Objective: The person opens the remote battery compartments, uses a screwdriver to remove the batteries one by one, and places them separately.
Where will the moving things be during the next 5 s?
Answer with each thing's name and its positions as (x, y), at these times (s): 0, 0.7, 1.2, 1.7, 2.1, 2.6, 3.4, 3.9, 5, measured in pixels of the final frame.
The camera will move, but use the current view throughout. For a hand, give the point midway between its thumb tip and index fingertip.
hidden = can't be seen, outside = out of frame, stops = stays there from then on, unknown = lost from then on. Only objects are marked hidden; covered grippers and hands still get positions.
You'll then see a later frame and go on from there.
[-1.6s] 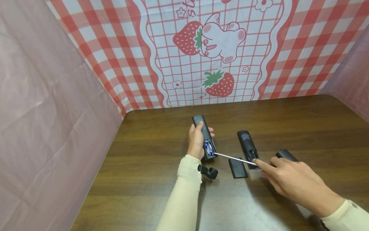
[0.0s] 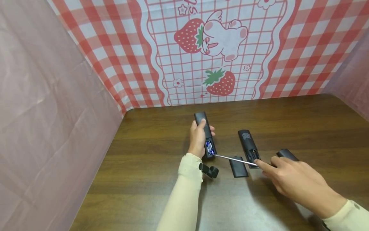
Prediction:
screwdriver with black and yellow handle: (262, 166) (265, 170) (263, 171) (264, 173) (262, 174) (260, 175) (258, 181) stops
left hand: (208, 120) (216, 124) (216, 123) (216, 124) (215, 124) (216, 124) (216, 123) (212, 123) (211, 123)
right hand: (261, 166) (262, 171) (261, 172) (262, 174) (260, 175) (259, 178) (257, 180) (256, 185) (257, 186)

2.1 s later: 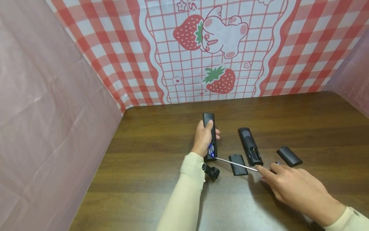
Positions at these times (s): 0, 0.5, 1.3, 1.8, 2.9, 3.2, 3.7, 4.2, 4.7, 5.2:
screwdriver with black and yellow handle: (262, 172) (260, 174) (258, 179) (256, 181) (258, 182) (258, 181) (260, 184) (261, 185) (261, 181) (258, 179)
right hand: (260, 173) (259, 176) (257, 178) (256, 184) (257, 184) (257, 183) (259, 186) (260, 187) (260, 183) (259, 181)

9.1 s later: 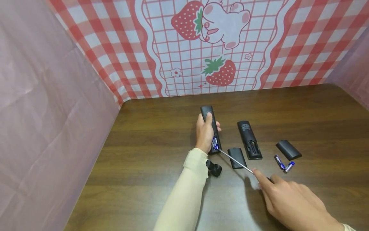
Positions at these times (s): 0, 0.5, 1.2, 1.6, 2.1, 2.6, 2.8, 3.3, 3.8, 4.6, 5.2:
black remote control: (211, 130) (215, 128) (219, 129) (216, 128) (215, 127) (216, 127) (216, 126) (214, 126) (212, 126) stops
screwdriver with black and yellow handle: (258, 176) (261, 172) (264, 164) (257, 164) (263, 162) (265, 159) (265, 160) (265, 161) (263, 164) (263, 169) (262, 168)
left hand: (214, 114) (221, 113) (226, 114) (222, 112) (221, 112) (225, 112) (223, 112) (220, 111) (216, 110) (214, 111) (213, 112)
right hand: (258, 179) (261, 175) (268, 169) (262, 166) (266, 166) (268, 161) (269, 162) (264, 163) (262, 166) (261, 169) (259, 168)

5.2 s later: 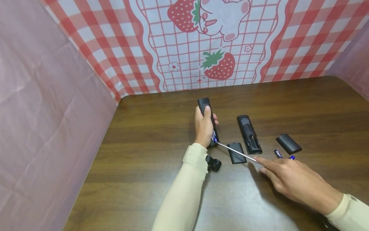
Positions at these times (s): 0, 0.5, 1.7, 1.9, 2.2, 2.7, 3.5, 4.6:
screwdriver with black and yellow handle: (262, 164) (264, 164) (271, 160) (271, 162) (272, 161) (272, 161) (268, 159) (264, 162)
blue and silver battery: (214, 137) (215, 136) (232, 163) stops
right hand: (259, 164) (262, 164) (269, 162) (269, 162) (269, 161) (268, 160) (264, 159) (260, 162)

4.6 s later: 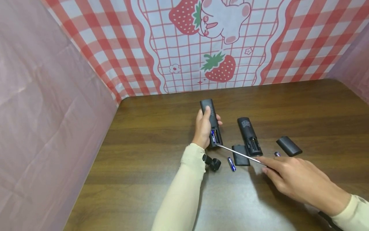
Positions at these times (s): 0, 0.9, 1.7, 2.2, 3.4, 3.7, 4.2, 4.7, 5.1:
black remote control: (211, 124) (208, 125) (213, 125) (214, 124) (217, 124) stops
screwdriver with black and yellow handle: (264, 164) (261, 166) (265, 158) (263, 154) (265, 145) (267, 142) (269, 143) (272, 146) (274, 147)
left hand: (213, 107) (210, 110) (216, 108) (218, 107) (225, 109) stops
right hand: (261, 164) (257, 166) (264, 159) (259, 155) (272, 151) (273, 148) (277, 149) (280, 151) (282, 152)

